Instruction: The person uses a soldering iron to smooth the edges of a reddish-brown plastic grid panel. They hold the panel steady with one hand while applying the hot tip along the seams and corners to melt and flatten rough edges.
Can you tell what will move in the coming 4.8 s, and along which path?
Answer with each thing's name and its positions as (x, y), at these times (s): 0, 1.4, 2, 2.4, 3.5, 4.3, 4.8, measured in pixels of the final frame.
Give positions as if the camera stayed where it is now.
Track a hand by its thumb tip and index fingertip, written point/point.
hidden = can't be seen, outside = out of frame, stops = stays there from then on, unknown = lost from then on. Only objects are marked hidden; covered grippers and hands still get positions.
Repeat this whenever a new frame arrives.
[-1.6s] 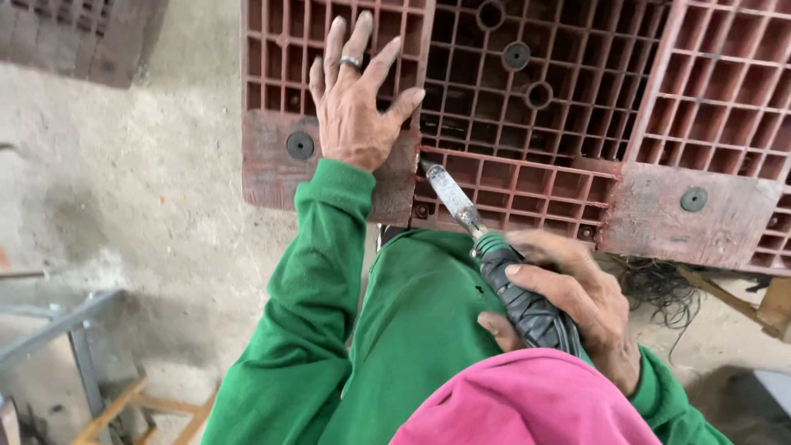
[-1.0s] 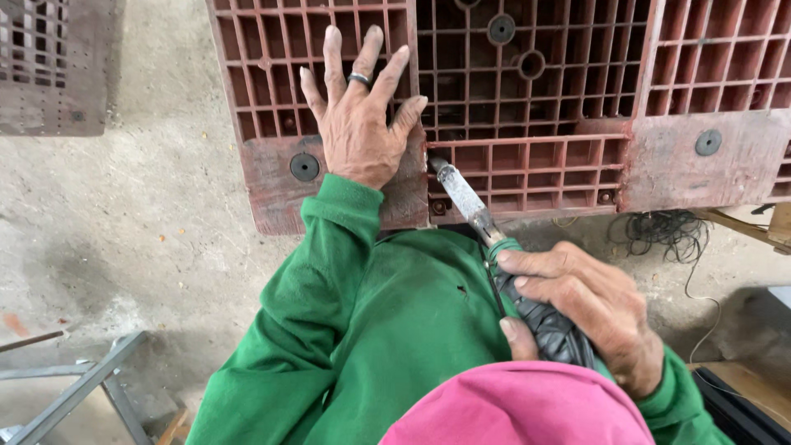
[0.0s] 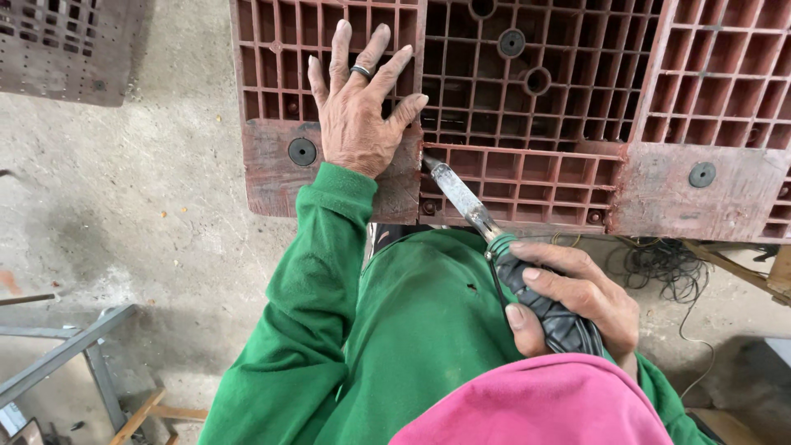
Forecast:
soldering iron with green and black handle: (502, 248) (520, 236) (515, 251) (509, 243) (505, 254) (519, 231) (534, 186)
left hand: (429, 102)/(407, 52) outside (389, 198)/(381, 177) (398, 171)/(394, 150) (400, 167)/(394, 150) (403, 168)/(395, 147) (407, 166)/(399, 145)
right hand: (506, 301)/(530, 277) (526, 299)/(539, 260) (527, 305)/(545, 273) (521, 295)/(541, 262) (510, 320)/(535, 276) (554, 291)/(559, 254) (594, 192)/(593, 170)

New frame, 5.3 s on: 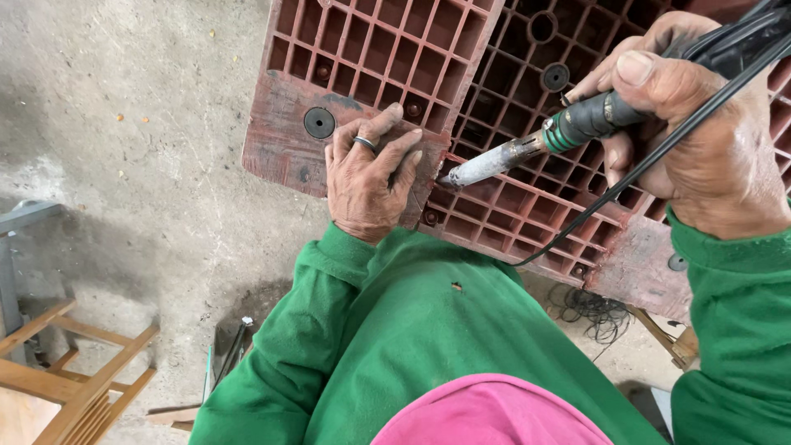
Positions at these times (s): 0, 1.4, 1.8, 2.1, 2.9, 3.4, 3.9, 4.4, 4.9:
soldering iron with green and black handle: (560, 132) (557, 249) (570, 304) (544, 299) (528, 287) (556, 272) (560, 272) (558, 267) (523, 293)
right hand: (629, 70)/(641, 79) (590, 314)/(613, 289) (611, 361)/(660, 334) (570, 352)/(617, 329) (551, 368)/(569, 314) (638, 322)/(624, 293) (668, 323)/(633, 296) (682, 324)/(630, 296) (578, 380)/(564, 310)

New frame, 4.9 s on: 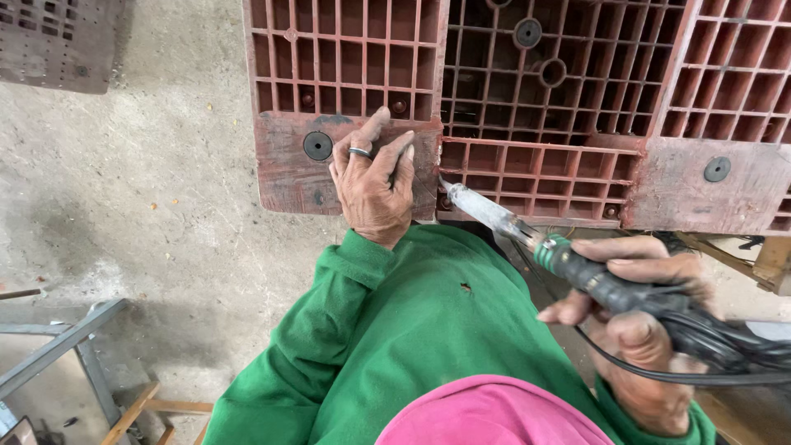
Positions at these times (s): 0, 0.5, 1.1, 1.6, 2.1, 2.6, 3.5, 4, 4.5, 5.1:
soldering iron with green and black handle: (552, 253) (570, 260) (594, 268) (601, 283) (578, 276) (544, 302) (538, 310) (535, 318) (512, 315) (494, 343)
left hand: (411, 152)/(410, 136) (407, 149)/(406, 133) (396, 159)/(392, 145) (566, 328)/(568, 316) (604, 374)/(568, 366) (541, 394)/(533, 391) (547, 376)/(529, 398) (559, 400)/(570, 402) (504, 309)/(478, 290) (595, 171)/(579, 135)
right hand: (625, 321)/(597, 260) (633, 308)/(629, 275) (648, 341)/(688, 300) (649, 343)/(692, 310) (613, 329)/(658, 299) (531, 369)/(599, 363) (539, 417)/(559, 378) (601, 398)/(542, 355) (548, 389)/(514, 351) (498, 412)/(491, 363)

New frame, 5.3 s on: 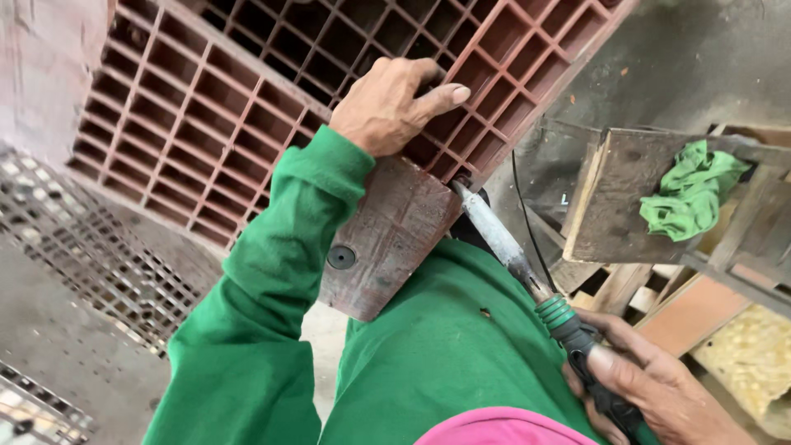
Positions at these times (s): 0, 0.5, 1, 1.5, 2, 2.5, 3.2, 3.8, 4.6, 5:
soldering iron with green and black handle: (555, 313) (548, 318) (548, 312) (552, 309) (552, 306) (556, 301) (562, 299) (560, 302) (562, 304) (556, 293)
left hand: (470, 92)/(442, 83) (463, 88)/(436, 88) (459, 84)/(425, 84) (458, 86)/(425, 86) (460, 89)/(424, 86) (468, 99)/(424, 87) (471, 104)/(425, 92) (471, 106)/(426, 95) (472, 107)/(424, 100) (469, 102)/(423, 92)
right hand: (593, 359)/(572, 330) (577, 343)/(554, 319) (582, 334)/(558, 325) (594, 335)/(573, 351) (587, 327)/(572, 346) (595, 325)/(570, 329) (602, 317)/(588, 333) (596, 316)/(564, 311) (602, 323)/(583, 316) (589, 326)/(581, 307)

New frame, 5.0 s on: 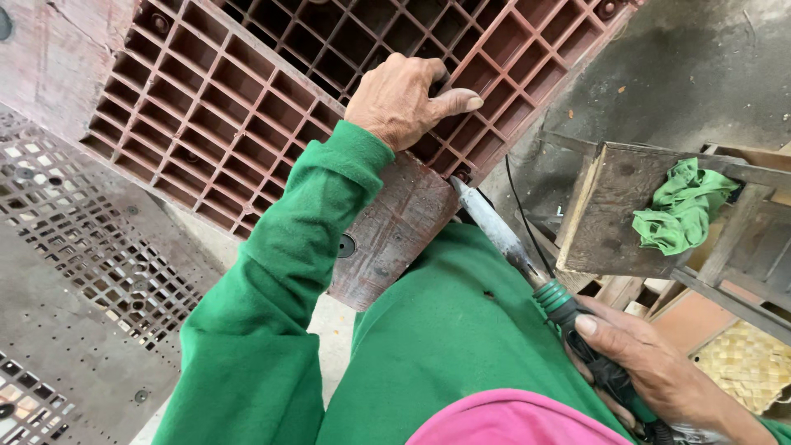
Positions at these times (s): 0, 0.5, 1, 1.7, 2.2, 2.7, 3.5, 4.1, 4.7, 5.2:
soldering iron with green and black handle: (552, 298) (567, 294) (577, 261) (565, 253) (558, 261) (553, 259) (566, 261) (560, 256) (596, 186) (595, 167)
left hand: (482, 105)/(435, 92) (483, 105)/(428, 99) (480, 106)/(439, 86) (447, 83)/(398, 95) (451, 80)/(411, 84) (452, 80)/(409, 84) (454, 83)/(411, 78) (455, 81)/(414, 74) (457, 81)/(400, 94) (458, 92)/(386, 104)
right hand: (584, 331)/(575, 313) (580, 347)/(591, 285) (603, 319)/(607, 246) (596, 312)/(601, 252) (580, 319)/(588, 252) (581, 319)/(583, 256) (598, 319)/(601, 262) (589, 313)/(576, 250) (657, 229)/(627, 178) (662, 202)/(621, 157)

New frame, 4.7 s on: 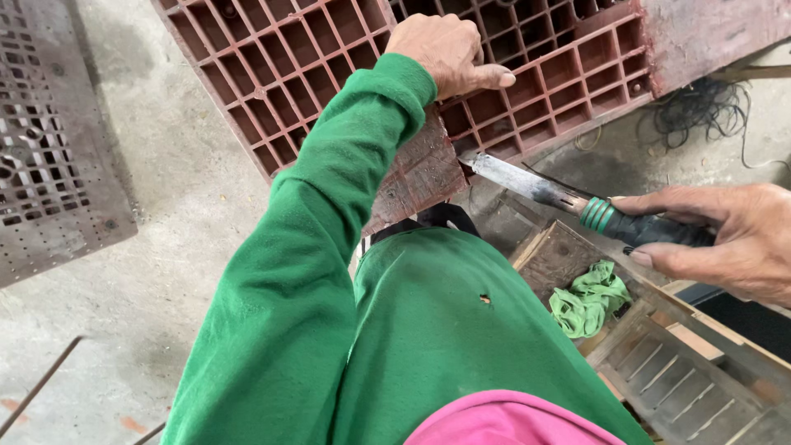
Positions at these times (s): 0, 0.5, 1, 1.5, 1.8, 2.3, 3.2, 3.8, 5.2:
soldering iron with green and black handle: (597, 214) (599, 199) (598, 189) (599, 194) (593, 198) (583, 202) (591, 197) (600, 157) (594, 191)
left hand: (514, 83)/(452, 77) (513, 92)/(438, 79) (515, 92)/(440, 83) (516, 93)/(442, 82) (520, 89)/(454, 72) (524, 82)/(464, 64) (519, 79)/(454, 67) (519, 82)/(467, 57) (521, 79)/(463, 60)
right hand: (639, 260)/(622, 215) (647, 240)/(621, 197) (659, 227)/(623, 184) (651, 233)/(634, 192) (634, 236)/(614, 195) (617, 238)/(601, 203) (614, 236)/(606, 188) (660, 194)/(635, 145) (625, 206)/(621, 192)

